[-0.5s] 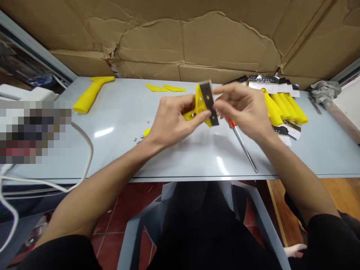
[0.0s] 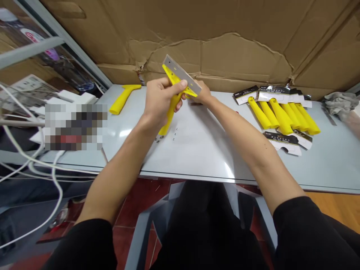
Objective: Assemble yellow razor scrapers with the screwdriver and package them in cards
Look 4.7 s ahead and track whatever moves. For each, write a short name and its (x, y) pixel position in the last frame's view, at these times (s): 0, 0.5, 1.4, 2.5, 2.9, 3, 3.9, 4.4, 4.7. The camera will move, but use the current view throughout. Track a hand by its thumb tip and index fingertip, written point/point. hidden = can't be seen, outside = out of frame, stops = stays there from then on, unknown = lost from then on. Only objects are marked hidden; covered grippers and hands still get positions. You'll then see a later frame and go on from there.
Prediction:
yellow scraper handle: (173, 103) (177, 106) (190, 121) (194, 120) (193, 119) (193, 119) (192, 115) (190, 116) (187, 116)
metal razor blade: (182, 75) (186, 77) (211, 95) (212, 90) (212, 90) (213, 92) (208, 89) (204, 91) (204, 94)
yellow clamp plate: hidden hidden (209, 93) (208, 95) (207, 94) (207, 94) (203, 94) (211, 91) (219, 79)
left hand: (191, 71)/(181, 89) (194, 80)/(185, 90) (213, 107)/(207, 109) (218, 101)/(210, 110) (214, 105)/(210, 109) (214, 105)/(209, 108) (215, 93)/(204, 108) (218, 100)/(204, 111) (213, 95)/(202, 112)

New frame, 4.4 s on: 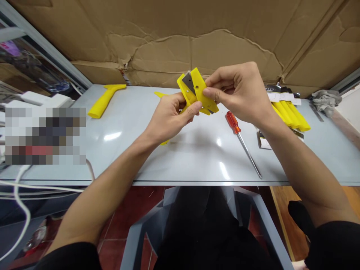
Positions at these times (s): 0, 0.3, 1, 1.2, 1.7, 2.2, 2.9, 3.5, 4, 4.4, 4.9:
yellow scraper handle: (181, 118) (179, 118) (179, 117) (178, 117) (179, 119) (179, 124) (182, 124) (184, 119) (183, 117) (181, 117) (149, 94)
metal razor blade: (196, 91) (196, 93) (194, 86) (192, 88) (192, 90) (195, 93) (199, 90) (204, 89) (202, 87) (200, 87) (155, 55)
yellow clamp plate: (204, 91) (211, 77) (214, 92) (212, 93) (208, 100) (219, 78) (197, 97) (198, 95) (197, 93) (194, 92) (151, 62)
left hand: (211, 100)/(196, 112) (206, 95)/(195, 113) (204, 92)/(193, 108) (203, 92)/(191, 109) (204, 93)/(195, 110) (201, 87)/(196, 111) (209, 103)/(200, 110) (212, 103)/(201, 107) (210, 102)/(200, 106) (209, 99)/(199, 102) (157, 72)/(161, 78)
right hand: (195, 92)/(204, 94) (205, 77)/(211, 76) (195, 95)/(208, 99) (192, 95)/(206, 99) (196, 100)/(205, 106) (211, 88)/(208, 50) (197, 101)/(200, 92) (191, 99)/(201, 97) (200, 91)/(200, 100) (200, 88)/(197, 95) (168, 136)/(170, 142)

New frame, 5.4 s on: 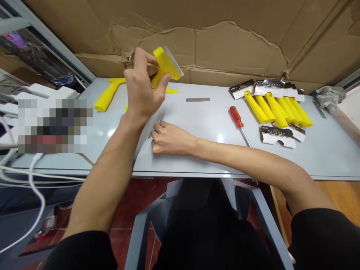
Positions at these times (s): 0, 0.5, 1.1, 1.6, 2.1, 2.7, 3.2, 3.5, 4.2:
yellow scraper handle: (165, 97) (171, 105) (172, 107) (170, 105) (172, 107) (172, 108) (172, 108) (171, 108) (163, 103)
metal razor blade: (195, 82) (212, 102) (214, 102) (210, 97) (209, 98) (211, 100) (210, 101) (211, 100) (207, 87)
yellow clamp plate: (190, 86) (208, 105) (209, 105) (205, 99) (204, 100) (208, 103) (207, 104) (208, 104) (202, 93)
small metal screw: hidden (219, 105) (207, 112) hidden hidden (209, 105) hidden hidden hidden
right hand: (159, 137)/(164, 144) (223, 103)/(221, 101) (215, 117)/(212, 114) (216, 122)/(204, 115) (214, 115)/(207, 110) (216, 117)/(207, 100) (212, 121)/(206, 110) (207, 112)/(211, 112) (196, 109)/(203, 83)

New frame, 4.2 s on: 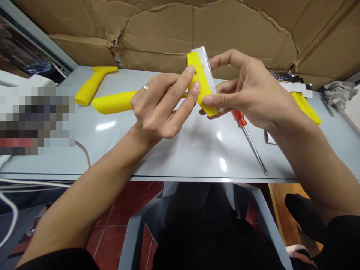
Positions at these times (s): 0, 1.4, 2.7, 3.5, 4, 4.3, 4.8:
yellow scraper handle: (155, 96) (158, 97) (190, 101) (166, 86) (157, 86) (164, 95) (177, 108)
metal razor blade: (208, 76) (207, 89) (222, 87) (191, 57) (173, 49) (181, 55) (201, 68)
yellow clamp plate: (201, 84) (199, 91) (213, 92) (183, 64) (167, 56) (175, 62) (195, 78)
small metal screw: hidden (198, 108) (207, 88) (177, 62) (158, 51) (171, 60) hidden
small metal fastener: hidden hidden hidden (164, 135) (163, 130) (174, 98) hidden
left hand: (192, 90)/(183, 86) (193, 94)/(182, 89) (225, 107)/(214, 111) (192, 80)/(181, 66) (173, 63)/(155, 47) (182, 74)/(165, 60) (209, 83)/(184, 79)
right hand: (194, 104)/(202, 71) (199, 76)/(209, 99) (211, 88)/(203, 82) (206, 58)/(220, 69) (170, 126)/(169, 130) (171, 98)/(174, 101) (175, 68)/(189, 77)

